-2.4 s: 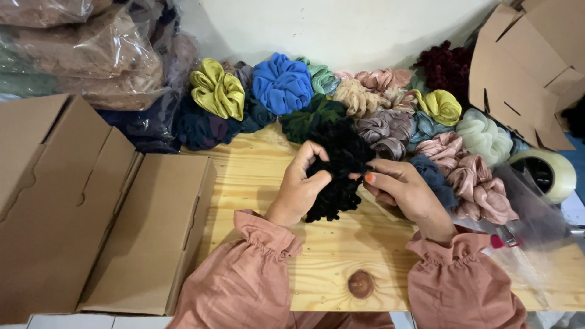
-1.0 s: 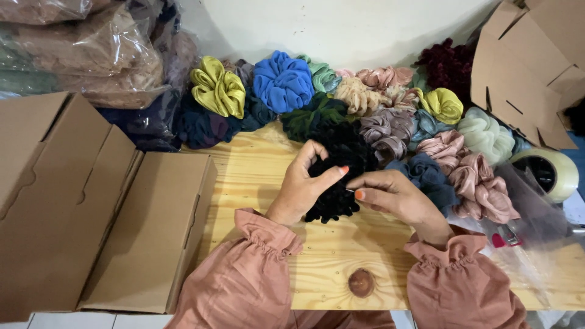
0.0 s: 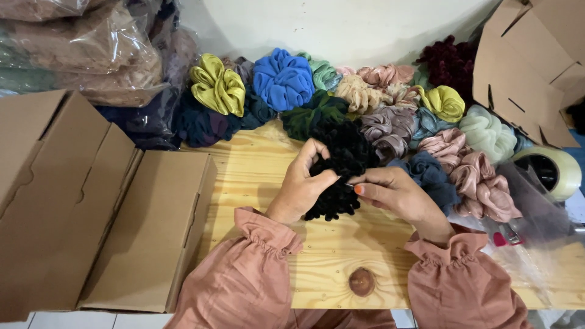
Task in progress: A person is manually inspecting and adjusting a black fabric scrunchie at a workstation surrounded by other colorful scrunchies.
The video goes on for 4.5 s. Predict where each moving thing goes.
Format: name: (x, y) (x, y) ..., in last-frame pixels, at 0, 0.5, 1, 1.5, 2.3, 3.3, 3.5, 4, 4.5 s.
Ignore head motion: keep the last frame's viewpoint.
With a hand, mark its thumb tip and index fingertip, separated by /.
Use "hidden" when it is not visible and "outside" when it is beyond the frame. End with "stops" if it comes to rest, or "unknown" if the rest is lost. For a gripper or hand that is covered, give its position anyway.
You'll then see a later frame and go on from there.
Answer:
black ruffled scrunchie: (338, 174) (338, 174) (338, 172) (342, 172) (342, 173) (348, 174) stops
small thin metal tool: (351, 186) (352, 182) (354, 179) (361, 176) (365, 174) (370, 170) (369, 172) (380, 167) (372, 173)
left hand: (335, 171)/(327, 157) (341, 164)/(329, 155) (331, 174)/(328, 159) (330, 178)/(328, 159) (329, 184)/(326, 156) (338, 179)/(330, 174) (331, 184)/(326, 171) (332, 191)/(341, 157) (337, 169)/(334, 185)
right hand: (357, 188)/(352, 196) (360, 184)/(357, 195) (358, 181)/(361, 196) (370, 179)/(360, 183) (372, 179)/(359, 176) (378, 175)/(360, 169) (380, 175)/(362, 173) (387, 170)/(368, 166) (383, 176)/(365, 172)

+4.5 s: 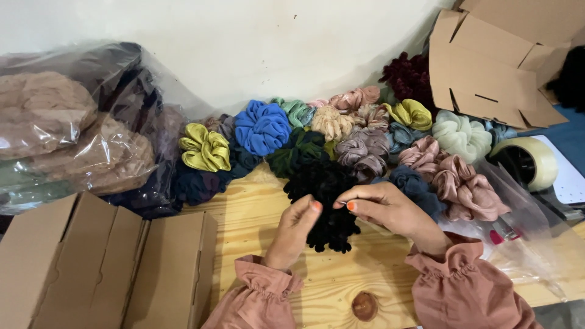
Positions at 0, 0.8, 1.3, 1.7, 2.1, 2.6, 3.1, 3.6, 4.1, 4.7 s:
left hand: (315, 203)/(315, 219) (324, 220)/(315, 209) (326, 223)/(328, 210) (329, 225)/(331, 216) (327, 221)/(323, 216) (329, 217)/(316, 217) (332, 222)/(322, 220) (325, 215)/(316, 210) (326, 217)/(318, 202) (326, 216)/(310, 185)

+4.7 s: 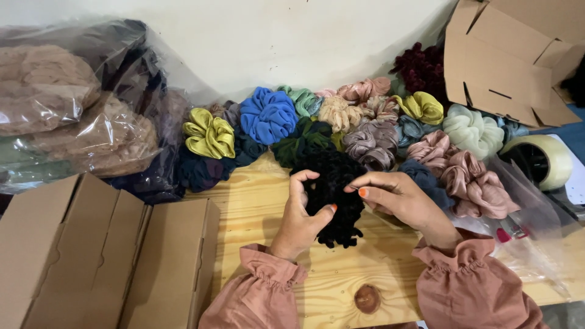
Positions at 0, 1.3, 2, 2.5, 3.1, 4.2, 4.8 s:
left hand: (333, 207)/(318, 176) (331, 204)/(315, 162) (332, 204)/(318, 164) stops

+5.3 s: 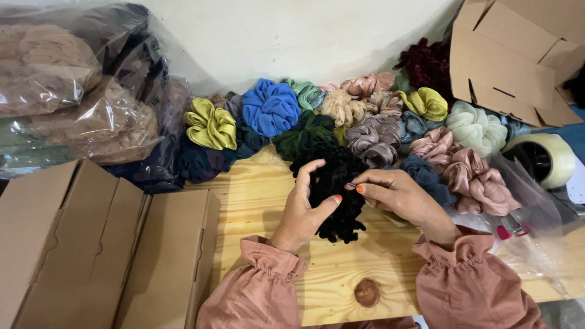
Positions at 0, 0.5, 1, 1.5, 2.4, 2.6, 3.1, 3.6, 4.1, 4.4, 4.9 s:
left hand: (336, 197)/(322, 159) (337, 196)/(323, 160) (336, 196)/(323, 160) (336, 194)/(323, 159) (338, 197)/(324, 161) (338, 197)/(324, 162) (338, 195)/(324, 160) (336, 193)/(324, 157) (340, 194)/(332, 168) (339, 198)/(324, 173) (331, 202)/(324, 176)

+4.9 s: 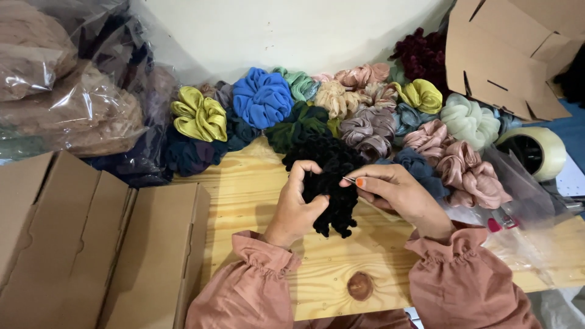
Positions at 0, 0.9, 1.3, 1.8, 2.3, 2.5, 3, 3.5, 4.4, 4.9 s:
left hand: (324, 195)/(318, 169) (329, 194)/(321, 170) (324, 185)/(312, 162) (327, 192)/(329, 158) (324, 189)/(323, 151) (326, 190)/(328, 153) (321, 186)/(320, 152) (328, 191)/(324, 167) (334, 187)/(320, 168) (332, 186)/(321, 169)
right hand: (359, 181)/(344, 184) (360, 180)/(343, 181) (360, 185)/(347, 186) (360, 183)/(347, 184) (364, 179)/(352, 180) (362, 180)/(351, 183) (361, 187)/(345, 184) (359, 183)/(353, 192) (352, 190)/(357, 201) (356, 189)/(355, 199)

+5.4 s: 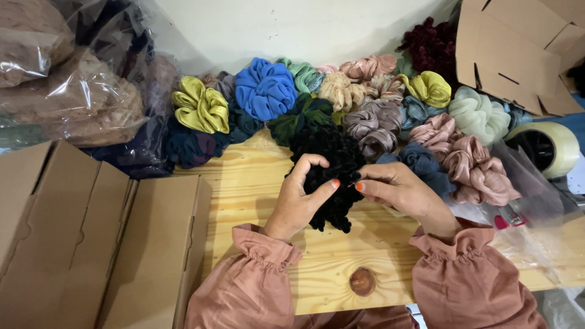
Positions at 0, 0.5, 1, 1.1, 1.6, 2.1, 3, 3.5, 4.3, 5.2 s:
left hand: (335, 180)/(325, 163) (335, 183)/(326, 164) (335, 183)/(326, 164) (335, 183)/(326, 164) (336, 181)/(326, 162) (335, 181)/(325, 161) (330, 173)/(322, 160) (331, 184)/(323, 160) (318, 181)/(322, 153) (324, 182)/(323, 168)
right hand: (360, 184)/(360, 193) (361, 183)/(360, 192) (360, 184)/(363, 195) (360, 184)/(364, 195) (360, 184)/(361, 194) (361, 183)/(362, 194) (362, 185)/(349, 182) (363, 183)/(347, 183) (366, 183)/(350, 183) (365, 181)/(345, 178)

